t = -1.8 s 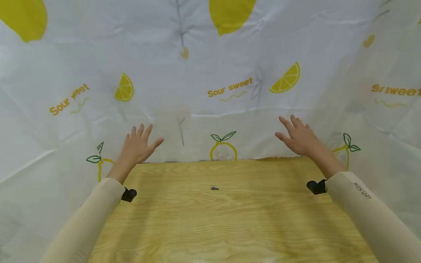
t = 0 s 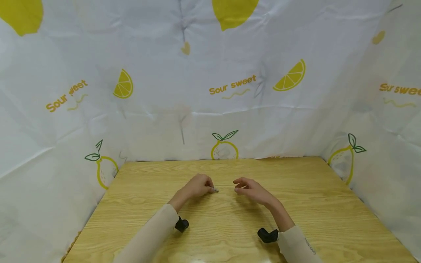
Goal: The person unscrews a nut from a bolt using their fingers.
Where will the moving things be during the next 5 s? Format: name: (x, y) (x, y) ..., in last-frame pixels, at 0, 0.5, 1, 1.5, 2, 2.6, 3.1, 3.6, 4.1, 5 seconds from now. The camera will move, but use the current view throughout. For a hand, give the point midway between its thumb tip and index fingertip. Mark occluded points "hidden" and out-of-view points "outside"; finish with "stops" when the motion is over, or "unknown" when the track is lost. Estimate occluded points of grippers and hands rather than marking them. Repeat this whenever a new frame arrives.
small silver bolt: (214, 191) (215, 185) (221, 182) (223, 182) (224, 181) (222, 182) (219, 182) (222, 181) stops
small silver nut: (213, 190) (212, 185) (220, 182) stops
left hand: (218, 191) (217, 187) (225, 184) stops
right hand: (239, 186) (232, 182) (227, 179) (226, 184) stops

